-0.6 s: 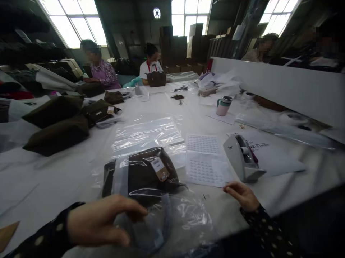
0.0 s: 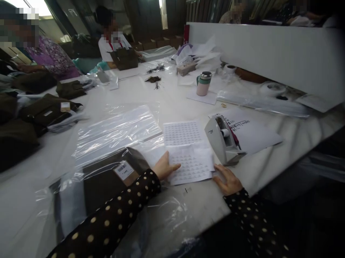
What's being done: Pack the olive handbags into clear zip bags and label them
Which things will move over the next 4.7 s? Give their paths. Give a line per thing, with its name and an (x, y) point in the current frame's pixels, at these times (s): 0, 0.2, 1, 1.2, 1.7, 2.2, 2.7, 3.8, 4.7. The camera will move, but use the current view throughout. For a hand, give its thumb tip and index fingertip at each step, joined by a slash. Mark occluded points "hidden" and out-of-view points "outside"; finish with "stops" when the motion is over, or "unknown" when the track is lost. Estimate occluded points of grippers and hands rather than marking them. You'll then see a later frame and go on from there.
white sheet of label stickers: (189, 159) (188, 158) (187, 153) (187, 150) (189, 161) (186, 162) (186, 161) (188, 159) (1, 248)
left hand: (179, 163)/(174, 154) (174, 176)/(170, 157) (203, 176)/(202, 159) (202, 174)/(200, 156) (202, 154)/(195, 133) (200, 146)/(198, 144) (199, 143)/(199, 135) (206, 177)/(202, 173) (162, 197)/(168, 174)
right hand: (214, 177)/(214, 166) (215, 174)/(216, 167) (210, 170)/(210, 161) (211, 168)/(215, 159) (212, 167)/(216, 156) (202, 152)/(203, 155) (203, 161)/(201, 162) (206, 166)/(209, 148) (174, 189)/(173, 182)

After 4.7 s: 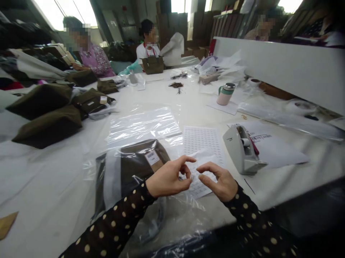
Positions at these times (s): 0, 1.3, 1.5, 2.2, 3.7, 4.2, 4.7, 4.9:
olive handbag in clear plastic bag: (129, 176) (136, 184) (138, 181) (136, 182) (53, 245) (88, 224) (111, 209) (116, 201)
left hand: (190, 180)/(196, 162) (95, 181)/(97, 171) (101, 178)/(100, 168) (93, 179)/(99, 173) outside outside outside outside
right hand: (200, 176)/(198, 171) (94, 164)/(102, 167) (100, 164)/(106, 162) (102, 161)/(104, 167) outside unknown

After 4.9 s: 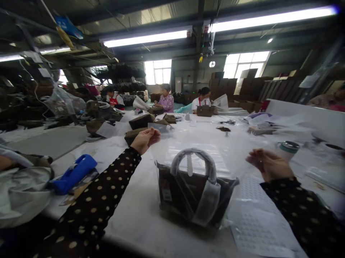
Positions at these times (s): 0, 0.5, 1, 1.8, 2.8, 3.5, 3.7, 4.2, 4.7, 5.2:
olive handbag in clear plastic bag: (194, 193) (185, 158) (188, 191) (192, 189) (192, 183) (192, 185) (192, 186) (189, 188) (186, 189) (191, 194)
left hand: (155, 128)/(157, 132) (141, 164)/(145, 168) (143, 247)/(146, 245) (186, 200)/(185, 194) (190, 201)/(191, 187) (190, 200)/(185, 185) (190, 199)/(185, 185) (184, 202)/(178, 188) (183, 205)/(179, 191) outside
right hand: (254, 147)/(256, 149) (249, 171)/(252, 165) outside/(205, 235) outside outside unknown

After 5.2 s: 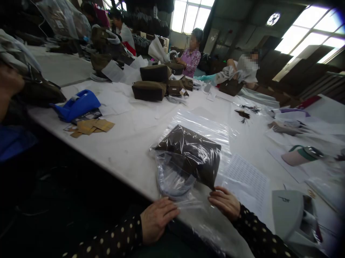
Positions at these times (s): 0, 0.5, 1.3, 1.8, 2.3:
olive handbag in clear plastic bag: (188, 159) (186, 162) (178, 156) stops
left hand: (169, 224)/(182, 213) (167, 223)/(168, 207) (167, 187)/(172, 175) (172, 177)/(173, 164) (172, 177)/(172, 163)
right hand: (216, 203)/(210, 201) (212, 200)/(218, 189) (192, 176)/(199, 173) (193, 163)/(196, 166) (178, 152)/(188, 149)

